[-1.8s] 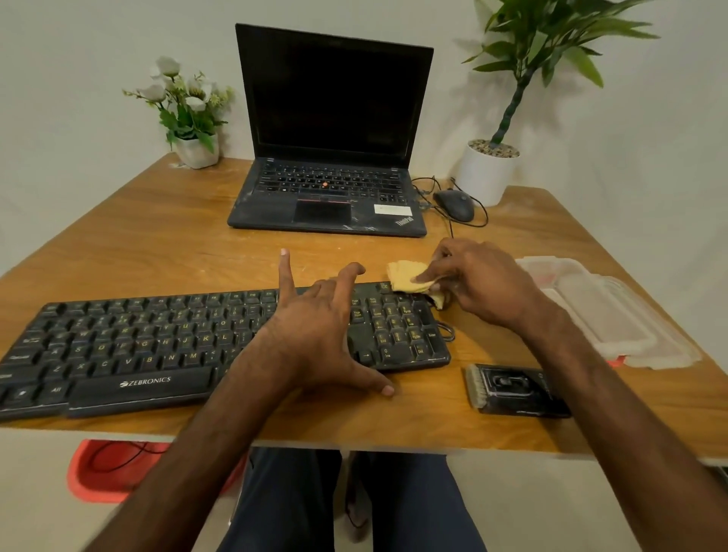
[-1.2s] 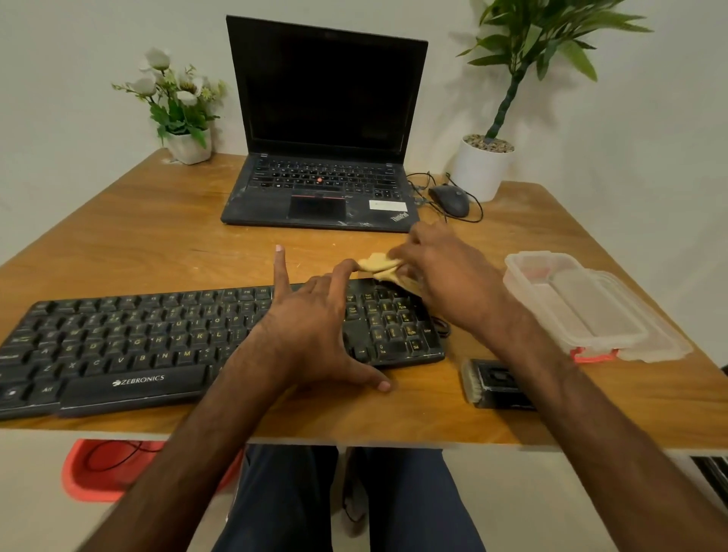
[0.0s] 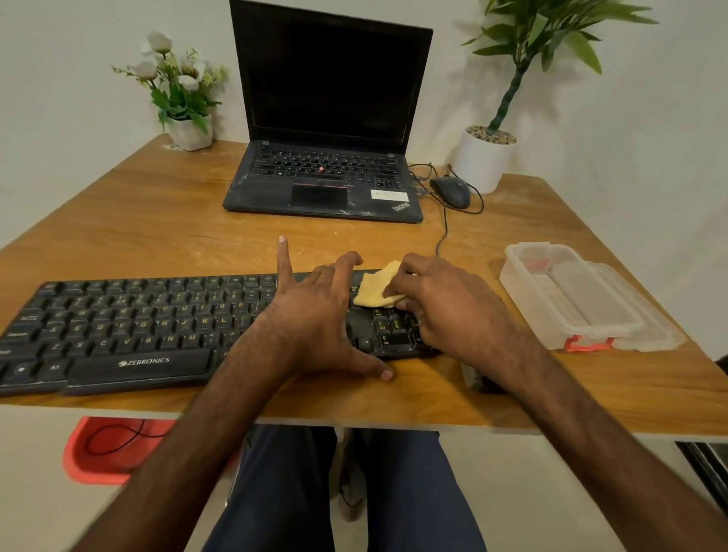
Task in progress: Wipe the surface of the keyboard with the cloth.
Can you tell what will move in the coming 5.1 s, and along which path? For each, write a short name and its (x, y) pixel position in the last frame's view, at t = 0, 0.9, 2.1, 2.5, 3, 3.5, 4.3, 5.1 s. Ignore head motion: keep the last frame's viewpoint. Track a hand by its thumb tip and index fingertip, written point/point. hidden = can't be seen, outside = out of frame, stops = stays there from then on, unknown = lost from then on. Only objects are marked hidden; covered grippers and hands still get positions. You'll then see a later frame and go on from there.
yellow cloth: (379, 287) (379, 319) (402, 320) (365, 282) (366, 291) (373, 279) (403, 277) (397, 269)
black Zebronics keyboard: (218, 327) (218, 327) (218, 327) (218, 327) (218, 327) (218, 327) (218, 327) (207, 316)
left hand: (395, 370)/(360, 252) (393, 369)/(357, 255) (395, 370)/(361, 252) (395, 372)/(362, 250) (398, 376)/(361, 248) (398, 377)/(364, 248) (397, 372)/(364, 251) (378, 359)/(345, 244)
right hand: (398, 306)/(374, 283) (382, 354)/(363, 323) (426, 311)/(391, 310) (380, 308)/(354, 282) (386, 291)/(362, 289) (382, 297)/(365, 276) (410, 284)/(401, 270) (409, 279)/(401, 263)

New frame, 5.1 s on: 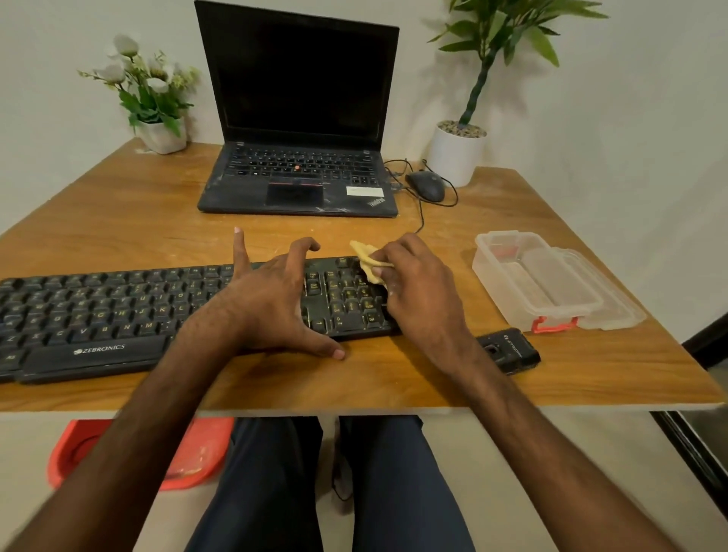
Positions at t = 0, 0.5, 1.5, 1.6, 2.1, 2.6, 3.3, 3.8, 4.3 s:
yellow cloth: (370, 261) (339, 298) (328, 275) (319, 285) (313, 270) (307, 249) (297, 249) (285, 250) (283, 249)
black Zebronics keyboard: (182, 314) (136, 312) (133, 322) stops
left hand: (351, 348)/(318, 239) (308, 337)/(274, 233) (320, 336)/(276, 238) (320, 336)/(277, 239) (320, 335)/(281, 241) (320, 335)/(279, 236) (322, 335)/(282, 233) (288, 336)/(252, 221) (253, 344)/(218, 232)
right hand: (381, 270)/(374, 255) (370, 322)/(350, 315) (338, 292)/(334, 261) (318, 314)/(319, 276) (330, 280)/(318, 266) (318, 255)/(309, 233) (313, 253)/(304, 239) (298, 255)/(288, 238) (290, 247)/(286, 238)

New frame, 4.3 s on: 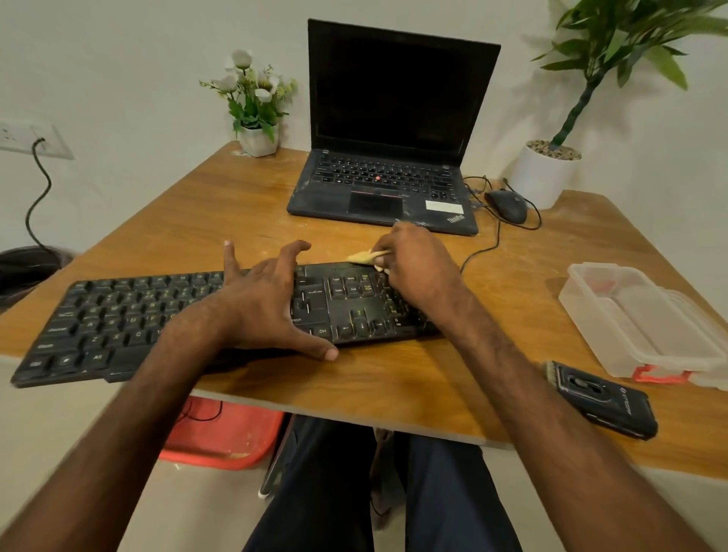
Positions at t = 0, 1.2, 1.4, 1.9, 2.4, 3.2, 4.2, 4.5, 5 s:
yellow cloth: (367, 258) (364, 272) (364, 272) (355, 267) (348, 274) (384, 273) (351, 268) (399, 274) (401, 285)
black Zebronics keyboard: (239, 315) (277, 322) stops
left hand: (340, 349)/(312, 236) (383, 358)/(358, 245) (384, 360)/(358, 248) (384, 359)/(355, 247) (386, 359)/(356, 247) (384, 356)/(346, 266) (388, 359)/(355, 241) (385, 361)/(350, 261) (385, 357)/(347, 262)
right hand: (375, 257)/(371, 248) (375, 279)/(364, 269) (379, 278)/(367, 269) (371, 272)/(359, 262) (360, 276)/(348, 266) (395, 275)/(384, 268) (363, 273)/(349, 266) (410, 279)/(395, 269) (418, 302)/(403, 291)

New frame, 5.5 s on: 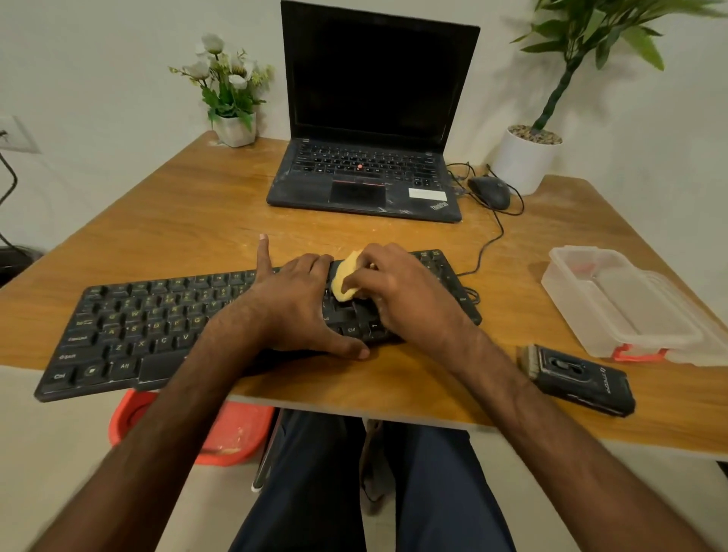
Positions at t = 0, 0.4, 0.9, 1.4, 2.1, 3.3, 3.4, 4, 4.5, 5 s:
yellow cloth: (347, 277) (365, 286) (371, 303) (390, 311) (415, 297) (417, 296) (384, 304) (395, 314) (415, 319) (406, 300)
black Zebronics keyboard: (257, 316) (257, 316) (257, 316) (262, 321) (265, 321) (269, 321) (268, 322) (268, 322) (271, 321) (301, 317)
left hand: (367, 349)/(331, 254) (367, 349)/(330, 254) (370, 353)/(333, 255) (370, 354)/(336, 257) (371, 353)/(335, 256) (377, 360)/(337, 258) (373, 357)/(337, 256) (377, 357)/(341, 258) (385, 356)/(346, 259) (405, 342)/(365, 247)
right hand: (364, 300)/(350, 285) (382, 302)/(366, 293) (386, 321)/(370, 317) (404, 327)/(380, 315) (419, 294)/(402, 277) (434, 328)/(414, 292) (386, 324)/(368, 287) (408, 346)/(381, 334) (411, 365)/(390, 341) (418, 331)/(407, 301)

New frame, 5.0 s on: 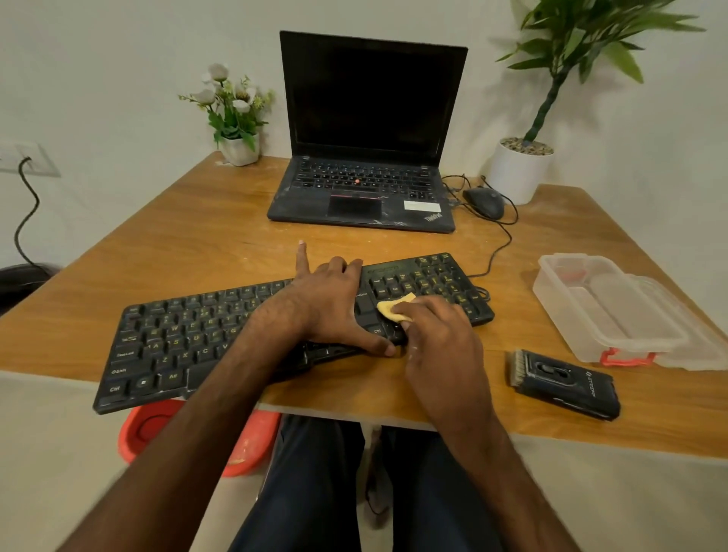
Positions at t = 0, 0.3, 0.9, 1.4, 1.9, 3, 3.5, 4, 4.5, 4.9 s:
yellow cloth: (396, 307) (396, 307) (410, 295) (411, 310) (412, 306) (386, 323) (399, 289) (376, 226) (363, 269) (353, 261)
black Zebronics keyboard: (296, 324) (298, 324) (310, 310) stops
left hand: (394, 347)/(359, 257) (338, 370)/(317, 255) (345, 351)/(328, 249) (343, 350)/(320, 252) (343, 351)/(321, 252) (346, 349)/(320, 252) (344, 349)/(319, 253) (345, 351)/(319, 253) (343, 354)/(327, 252) (342, 355)/(326, 253)
right hand: (408, 337)/(397, 308) (409, 336)/(396, 310) (421, 320)/(407, 291) (417, 355)/(408, 323) (420, 349)/(405, 317) (384, 344)/(371, 324) (393, 291)/(411, 261) (385, 231)/(393, 214) (382, 271)/(375, 248) (374, 274)/(357, 253)

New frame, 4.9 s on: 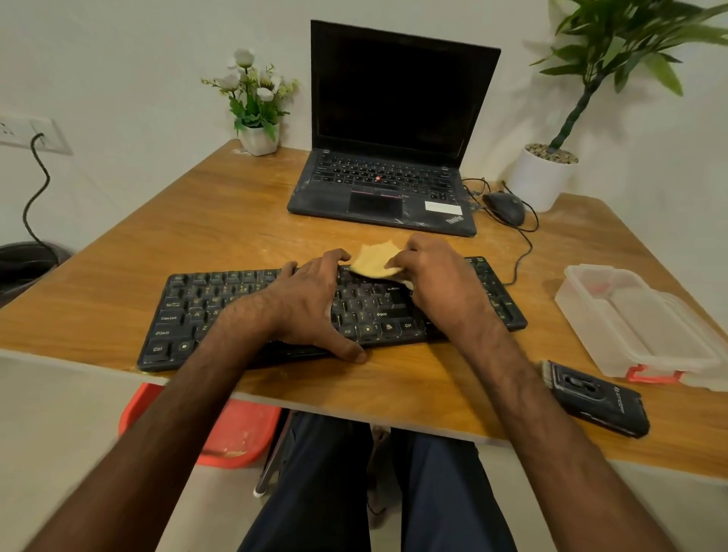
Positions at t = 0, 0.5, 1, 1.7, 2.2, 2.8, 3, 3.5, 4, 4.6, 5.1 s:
yellow cloth: (378, 261) (402, 244) (377, 256) (386, 289) (368, 306) (375, 301) (382, 292) (368, 325) (375, 325) (351, 267) (336, 268)
left hand: (365, 356)/(351, 250) (366, 357)/(351, 246) (366, 356)/(350, 246) (367, 358)/(350, 244) (368, 361)/(352, 249) (366, 363)/(355, 252) (367, 363)/(355, 252) (363, 368)/(351, 257) (368, 368)/(353, 258) (361, 351)/(323, 255) (354, 354)/(306, 266)
right hand: (398, 275)/(382, 252) (419, 248)/(413, 224) (395, 264)/(384, 244) (413, 316)/(393, 294) (389, 340)/(375, 324) (410, 331)/(390, 307) (410, 321)/(393, 295) (397, 351)/(373, 334) (415, 359)/(386, 339) (361, 277)/(346, 248) (353, 280)/(333, 250)

